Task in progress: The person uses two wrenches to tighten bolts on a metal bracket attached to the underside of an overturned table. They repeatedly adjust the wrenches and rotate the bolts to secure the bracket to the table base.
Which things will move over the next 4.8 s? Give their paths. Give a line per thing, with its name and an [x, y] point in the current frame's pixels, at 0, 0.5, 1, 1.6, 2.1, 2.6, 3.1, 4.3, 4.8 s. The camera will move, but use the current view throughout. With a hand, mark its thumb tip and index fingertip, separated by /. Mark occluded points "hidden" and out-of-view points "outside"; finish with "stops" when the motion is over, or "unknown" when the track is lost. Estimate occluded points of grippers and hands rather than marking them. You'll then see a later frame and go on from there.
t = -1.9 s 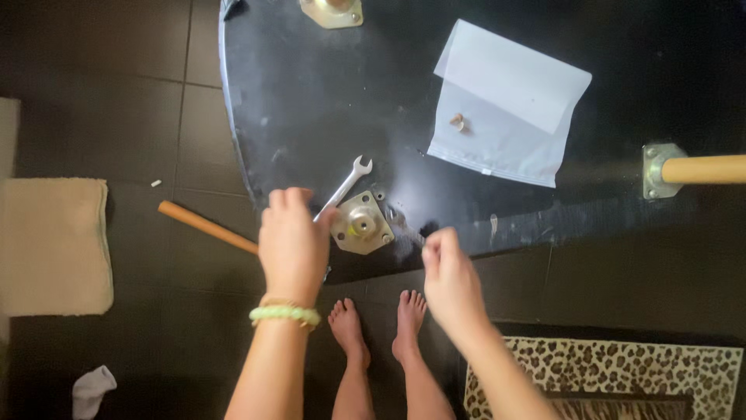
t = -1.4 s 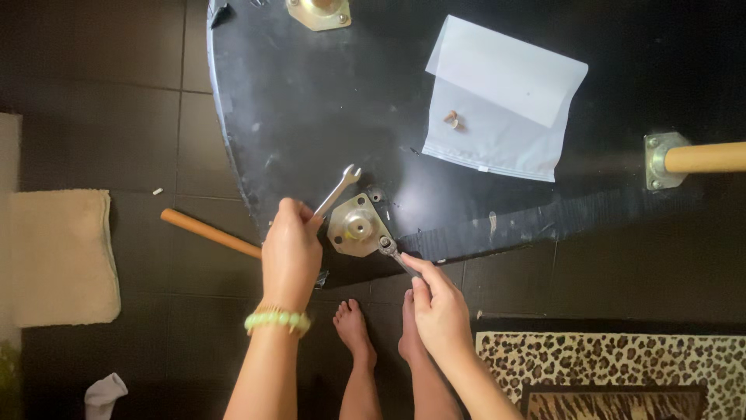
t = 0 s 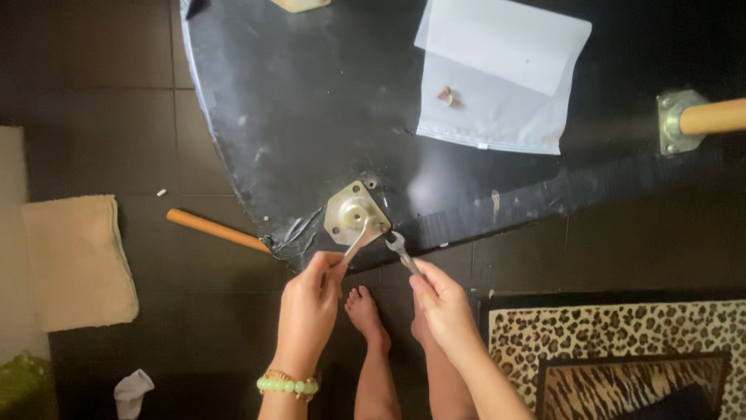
large silver combination wrench: [349, 255] [348, 253] [319, 254] [313, 246] [313, 250] [315, 247] [320, 246] [327, 229] [325, 229]
small dark steel wrench: [410, 264] [411, 254] [413, 249] [387, 226] [409, 223] [432, 220] [411, 254] [396, 204] [393, 213]
left hand: [338, 270]/[339, 264] [339, 265]/[336, 262] [314, 265]/[310, 264] [307, 255]/[303, 261] [308, 257]/[303, 262] [308, 255]/[305, 258] [311, 256]/[305, 260] [322, 239]/[316, 242] [318, 234]/[313, 237]
right hand: [413, 279]/[406, 259] [414, 268]/[409, 243] [420, 259]/[413, 235] [408, 235]/[403, 226] [390, 261]/[393, 254] [441, 240]/[430, 223] [412, 267]/[412, 244] [395, 232]/[397, 226] [409, 247]/[400, 235]

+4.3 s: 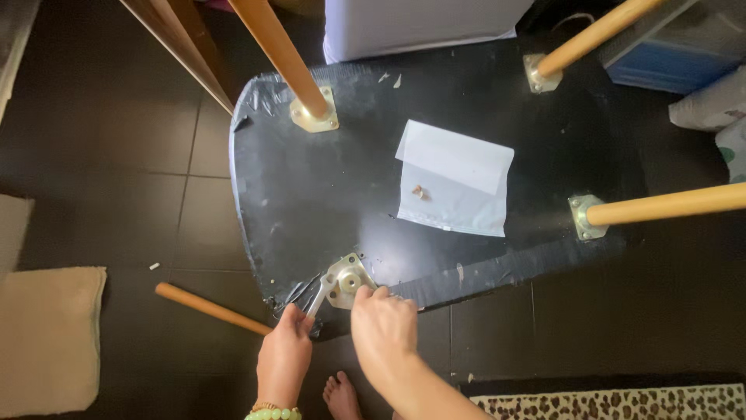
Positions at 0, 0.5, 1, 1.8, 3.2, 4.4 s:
large silver combination wrench: [312, 309] [310, 308] [311, 305] [313, 303] [311, 299] [312, 294]
small dark steel wrench: [372, 286] [369, 292] [405, 288] [386, 300] [381, 305] [363, 278]
left hand: [307, 319]/[300, 323] [304, 314]/[298, 318] [307, 315]/[299, 320] [307, 310]/[300, 313] [308, 308]/[302, 313] [308, 303]/[302, 308]
right hand: [371, 310]/[372, 305] [382, 322]/[375, 311] [411, 298]/[411, 291] [391, 307]/[392, 293] [383, 316]/[387, 304] [374, 283]/[371, 279]

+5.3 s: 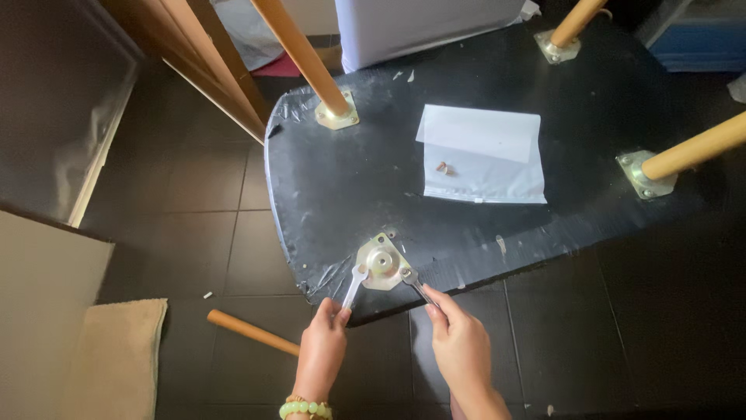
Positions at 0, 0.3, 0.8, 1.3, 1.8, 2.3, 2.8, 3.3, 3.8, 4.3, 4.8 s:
small dark steel wrench: [425, 296] [421, 285] [435, 279] [423, 286] hidden hidden hidden [398, 256] [395, 259] [392, 263] [417, 303]
right hand: [431, 307]/[429, 288] [428, 295]/[425, 279] [441, 286]/[436, 274] [431, 293]/[426, 283] [399, 262]/[403, 264] [404, 265]/[406, 265] [387, 274]/[390, 273] [412, 276]/[415, 271] [418, 269]/[418, 271] [414, 265]/[413, 264] [415, 313]/[418, 296]

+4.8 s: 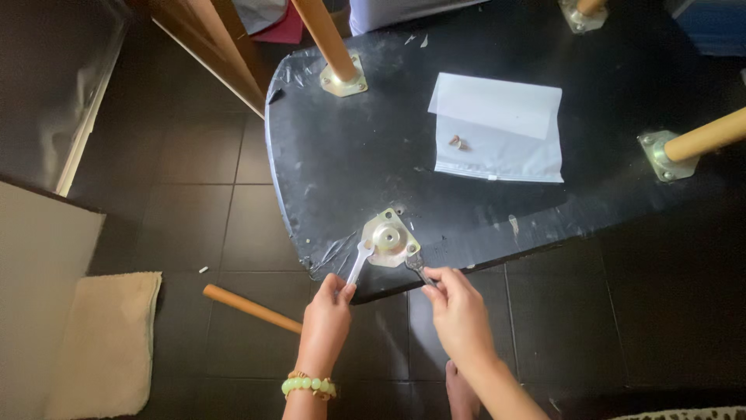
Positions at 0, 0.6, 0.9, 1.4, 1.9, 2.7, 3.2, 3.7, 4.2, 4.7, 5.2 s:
large silver combination wrench: [353, 276] [354, 275] [353, 276] [350, 273] [382, 276] [379, 276] [373, 281] [373, 282] [377, 282] [386, 283] [368, 275]
small dark steel wrench: [429, 280] [430, 266] [433, 252] [458, 271] [431, 278] [430, 277] [434, 280] [423, 284] [420, 272] [429, 251] [440, 273]
left hand: [350, 283]/[344, 294] [350, 284]/[344, 295] [350, 283]/[344, 296] [348, 278]/[342, 282] [375, 286]/[368, 284] [374, 284]/[367, 288] [367, 291]/[362, 292] [370, 287]/[366, 281] [372, 292]/[367, 290] [381, 293]/[376, 296] [363, 282]/[354, 294]
right hand: [427, 290]/[430, 274] [429, 272]/[429, 262] [436, 249]/[432, 247] [458, 286]/[455, 268] [433, 287]/[428, 264] [432, 284]/[427, 264] [435, 283]/[431, 264] [426, 289]/[423, 272] [425, 272]/[421, 263] [431, 245]/[430, 239] [443, 283]/[440, 267]

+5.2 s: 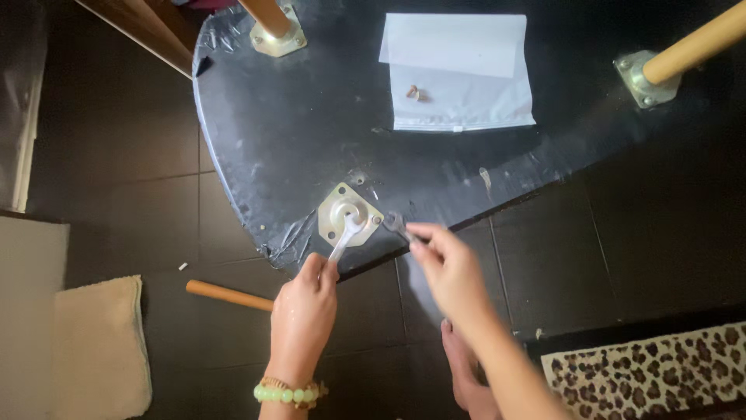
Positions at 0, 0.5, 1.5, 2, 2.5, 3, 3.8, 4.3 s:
large silver combination wrench: [336, 253] [347, 251] [348, 236] stops
small dark steel wrench: [413, 238] [393, 242] [408, 205] [420, 210] [409, 241] [402, 238] [410, 206] [411, 214]
small metal bolt: [377, 220] [373, 222] [380, 208] stops
left hand: [330, 262]/[324, 276] [344, 257]/[340, 257] [333, 252]/[337, 246] [330, 244]/[335, 240] [337, 241]/[339, 237] [334, 243]/[336, 237] [331, 248]/[339, 237] [327, 251]/[337, 237]
right hand: [417, 248]/[413, 231] [392, 247]/[392, 232] [410, 198]/[421, 202] [429, 222]/[427, 204] [416, 256]/[414, 229] [411, 255]/[408, 230] [423, 203]/[414, 197] [433, 252]/[420, 223]

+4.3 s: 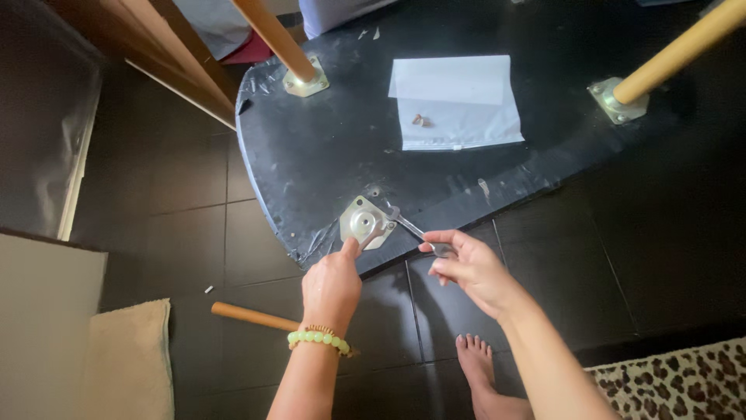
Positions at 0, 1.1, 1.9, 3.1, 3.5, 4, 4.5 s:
small dark steel wrench: [416, 231] [431, 212] [408, 246] [407, 251] [404, 252] [409, 250] [409, 240]
left hand: [343, 263]/[352, 252] [343, 262]/[350, 254] [344, 263]/[349, 259] [343, 268]/[348, 263] stops
right hand: [436, 264]/[425, 240] [426, 231]/[436, 239] [414, 251]/[407, 239] [411, 257]/[404, 241] [403, 262]/[401, 244] [412, 251]/[405, 241] [413, 240]/[406, 234]

